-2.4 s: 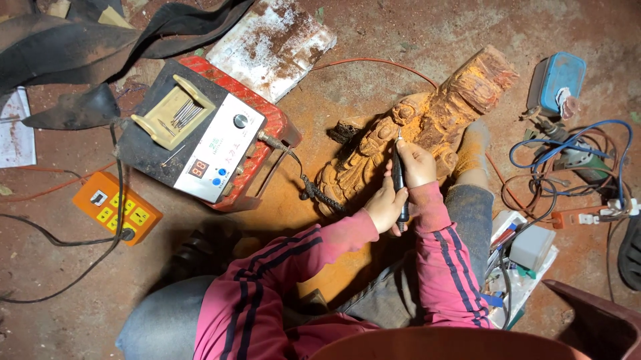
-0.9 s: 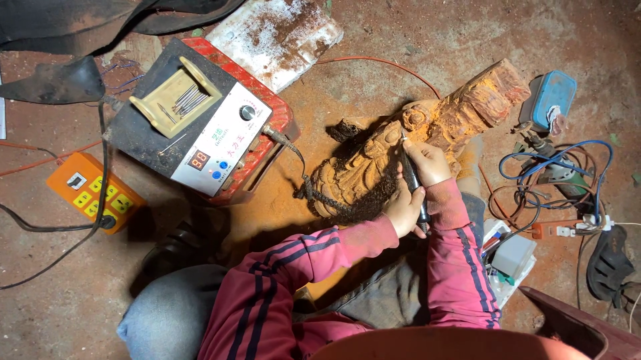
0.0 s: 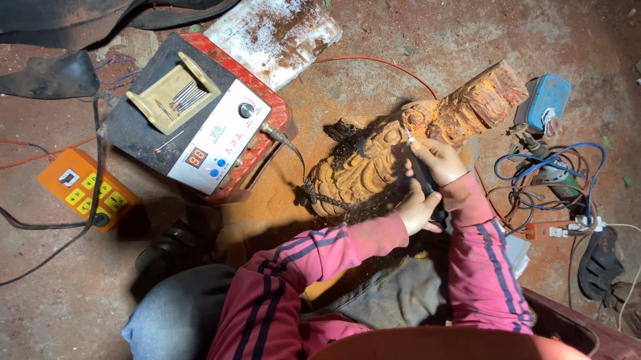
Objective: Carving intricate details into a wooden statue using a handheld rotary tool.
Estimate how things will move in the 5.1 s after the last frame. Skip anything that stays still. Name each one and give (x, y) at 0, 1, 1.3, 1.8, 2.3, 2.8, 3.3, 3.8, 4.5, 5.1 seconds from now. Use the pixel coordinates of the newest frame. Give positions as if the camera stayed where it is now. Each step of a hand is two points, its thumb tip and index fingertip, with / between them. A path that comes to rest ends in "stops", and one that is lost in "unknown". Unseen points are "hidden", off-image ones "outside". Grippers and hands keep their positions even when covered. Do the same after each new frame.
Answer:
black handheld rotary carving tool: (425, 178) (425, 179) (417, 184) (400, 182) (392, 180) (383, 185) (377, 175) (376, 175) (359, 188) (342, 201)
left hand: (439, 195)/(419, 186) (436, 196)/(434, 190) (426, 199)/(421, 191) (406, 196)/(400, 187) (399, 195)/(397, 186) (387, 201)/(384, 193) (385, 185)/(377, 192) (385, 185)/(378, 192) (374, 206)/(358, 204) (351, 215)/(338, 213)
right hand: (407, 143)/(411, 159) (407, 146)/(413, 160) (401, 147)/(403, 159) (398, 148)/(398, 158) (396, 146)/(397, 157) (382, 151)/(384, 165) (383, 146)/(381, 159) (381, 145)/(382, 164) (366, 162)/(364, 181) (347, 180)/(344, 194)

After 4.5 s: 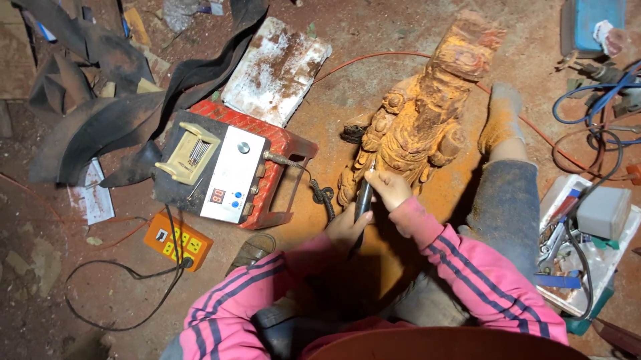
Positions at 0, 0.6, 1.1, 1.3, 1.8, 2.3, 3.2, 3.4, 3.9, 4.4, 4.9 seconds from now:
black handheld rotary carving tool: (364, 201) (359, 216) (367, 191) (371, 185) (367, 189) (363, 189) stops
left hand: (379, 214)/(368, 216) (369, 228)/(361, 228) (371, 203)/(362, 187) (379, 198)/(368, 181) (371, 200)/(364, 188) (366, 202)/(359, 190) (366, 203)/(358, 190) (364, 201)/(357, 190) (365, 200)/(354, 187) (367, 201)/(363, 198) (361, 203)/(359, 200)
right hand: (363, 175)/(369, 193) (356, 195)/(359, 209) (368, 170)/(362, 182) (377, 166)/(367, 175) (369, 167)/(361, 177) (362, 171)/(358, 179) (360, 171)/(358, 187) stops

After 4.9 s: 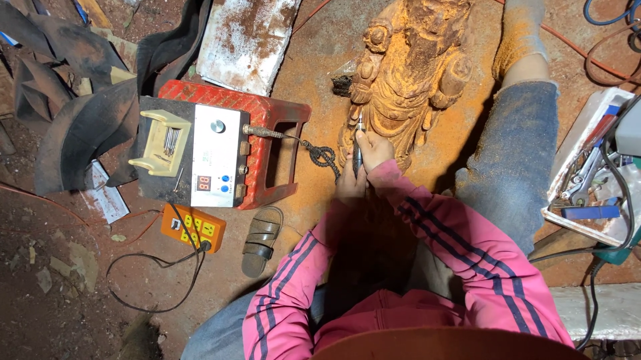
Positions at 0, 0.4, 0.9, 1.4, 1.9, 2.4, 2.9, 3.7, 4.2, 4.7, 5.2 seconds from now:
black handheld rotary carving tool: (358, 154) (355, 156) (356, 155) (356, 149) (350, 159) (358, 173) (347, 185) (357, 173) (357, 171) (351, 168) (337, 160)
left hand: (362, 166)/(360, 162) (363, 166)/(353, 153) (366, 168)/(354, 152) (364, 162)/(354, 150) (357, 168)/(356, 171) (362, 184)/(359, 186) (355, 198)/(348, 199) (360, 184)/(358, 190) (361, 183)/(358, 190) (356, 181)/(349, 180) (336, 173)/(325, 165)
right hand: (353, 135)/(355, 150) (355, 132)/(356, 149) (353, 136)/(358, 151) (352, 130)/(357, 146) (346, 140)/(353, 155) (353, 153)/(359, 167) (344, 167)/(349, 179) (355, 154)/(365, 166) (355, 154)/(366, 166) (354, 151)/(361, 166) (351, 141)/(347, 145)

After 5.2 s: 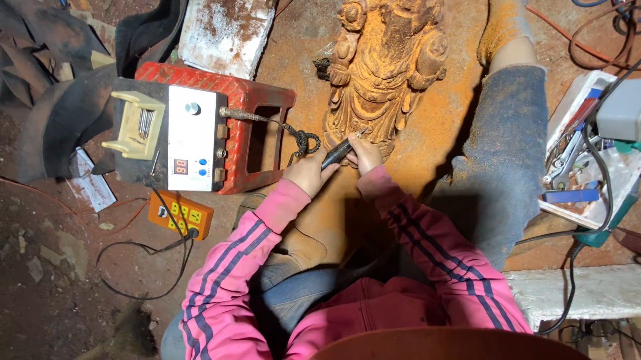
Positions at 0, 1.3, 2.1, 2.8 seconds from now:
left hand: (335, 167)/(324, 159) (333, 160)/(321, 154) (326, 159)/(320, 146) (329, 159)/(317, 148)

